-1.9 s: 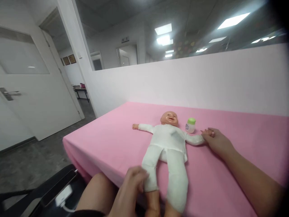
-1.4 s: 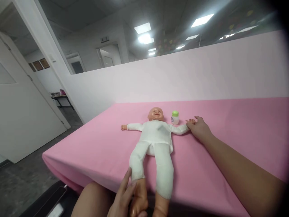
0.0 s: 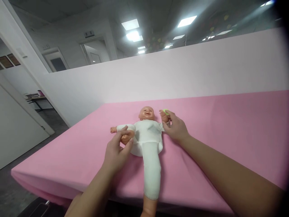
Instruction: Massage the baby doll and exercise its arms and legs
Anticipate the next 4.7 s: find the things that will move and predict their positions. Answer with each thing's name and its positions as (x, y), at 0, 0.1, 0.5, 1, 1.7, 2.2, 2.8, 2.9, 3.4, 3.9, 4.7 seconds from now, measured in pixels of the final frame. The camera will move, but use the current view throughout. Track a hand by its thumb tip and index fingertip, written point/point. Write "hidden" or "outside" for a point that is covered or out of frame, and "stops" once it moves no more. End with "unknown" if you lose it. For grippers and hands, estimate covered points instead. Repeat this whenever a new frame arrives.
left hand: (131, 140)/(131, 134) (126, 147)/(123, 140) (108, 199)/(104, 185) (115, 185)/(113, 168) (134, 136)/(133, 127) (130, 142)/(126, 131) (115, 204)/(115, 180) (115, 200)/(114, 177) (115, 150)/(113, 137) (133, 136)/(131, 126) (115, 185)/(113, 167)
right hand: (165, 122)/(165, 111) (171, 119)/(174, 108) (178, 118)/(186, 112) (170, 118)/(177, 109) (157, 130)/(148, 127) (162, 125)/(162, 117) (176, 122)/(180, 116) (176, 123)/(179, 117) (158, 127)/(154, 119) (155, 131)/(150, 127) (175, 118)/(179, 112)

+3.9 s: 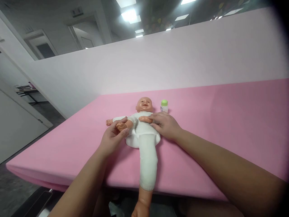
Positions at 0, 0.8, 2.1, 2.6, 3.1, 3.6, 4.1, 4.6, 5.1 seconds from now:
left hand: (129, 129)/(127, 119) (110, 180)/(108, 162) (128, 128)/(127, 119) (115, 154)/(113, 139) (106, 202)/(106, 183) (110, 165)/(107, 153) (126, 134)/(124, 126) (122, 148)/(121, 137) (112, 195)/(114, 181)
right hand: (153, 123)/(147, 119) (174, 110)/(178, 103) (153, 125)/(147, 120) (163, 114)/(164, 103) (172, 116)/(182, 104) (163, 113)/(168, 98) (152, 122)/(145, 119) (160, 116)/(159, 108) (175, 111)/(177, 109)

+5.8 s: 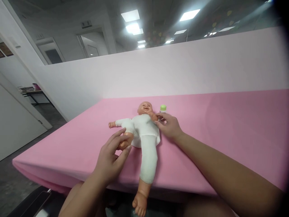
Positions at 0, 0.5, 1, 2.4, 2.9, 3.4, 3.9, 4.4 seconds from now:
left hand: (128, 147)/(130, 138) (134, 136)/(134, 127) (131, 158)/(135, 145) (131, 134)/(133, 126) (132, 137)/(132, 130) (118, 202)/(124, 188) (116, 126)/(119, 126) (114, 116)/(113, 118)
right hand: (157, 121)/(156, 115) (154, 127)/(147, 123) (159, 121)/(157, 114) (155, 126)/(147, 119) (155, 125)/(151, 116) (174, 113)/(183, 108) (180, 118)/(182, 113) (185, 115)/(185, 112)

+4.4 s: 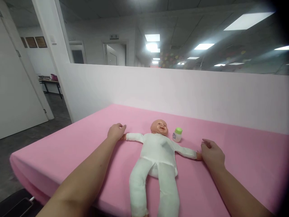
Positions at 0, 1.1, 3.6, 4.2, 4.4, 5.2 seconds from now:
left hand: (125, 125)/(123, 127) (149, 134)/(150, 126) unknown
right hand: (203, 144)/(202, 140) outside/(153, 213) (168, 205)/(169, 179) (161, 161)/(158, 150) (161, 160)/(158, 150) outside

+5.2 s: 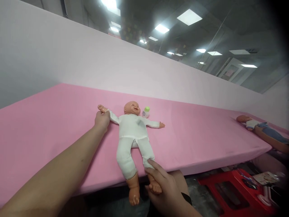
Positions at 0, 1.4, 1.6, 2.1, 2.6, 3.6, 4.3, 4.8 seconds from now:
left hand: (109, 112)/(106, 112) (127, 121)/(130, 115) (121, 115)/(121, 112) (111, 113)/(109, 113) (113, 113)/(111, 113) (125, 121)/(130, 114) (111, 113)/(108, 112) (112, 112)/(111, 110)
right hand: (153, 185)/(146, 169) (136, 134)/(136, 127) (141, 137)/(141, 130) (152, 174)/(151, 159) (150, 182)/(147, 163) (135, 139)/(134, 129) (154, 173)/(154, 158) (154, 171)/(153, 156)

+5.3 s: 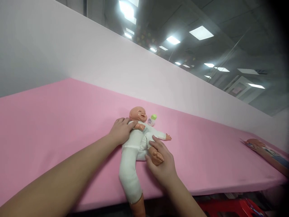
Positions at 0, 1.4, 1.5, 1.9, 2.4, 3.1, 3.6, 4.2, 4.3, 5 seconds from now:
left hand: (133, 129)/(138, 122) (118, 115)/(117, 116) (118, 115)/(117, 116) (131, 122)/(132, 116) (133, 127)/(136, 121) (125, 117)/(124, 116) (115, 114)/(112, 113) (132, 127)/(136, 121) (133, 127)/(136, 122) (128, 121)/(129, 116)
right hand: (149, 156)/(150, 143) (157, 214)/(149, 186) (157, 212)/(150, 185) (161, 177)/(160, 157) (144, 157)/(140, 143) (163, 181)/(160, 162) (162, 205)/(153, 185) (152, 156)/(152, 141) (148, 152)/(147, 139) (148, 156)/(147, 142)

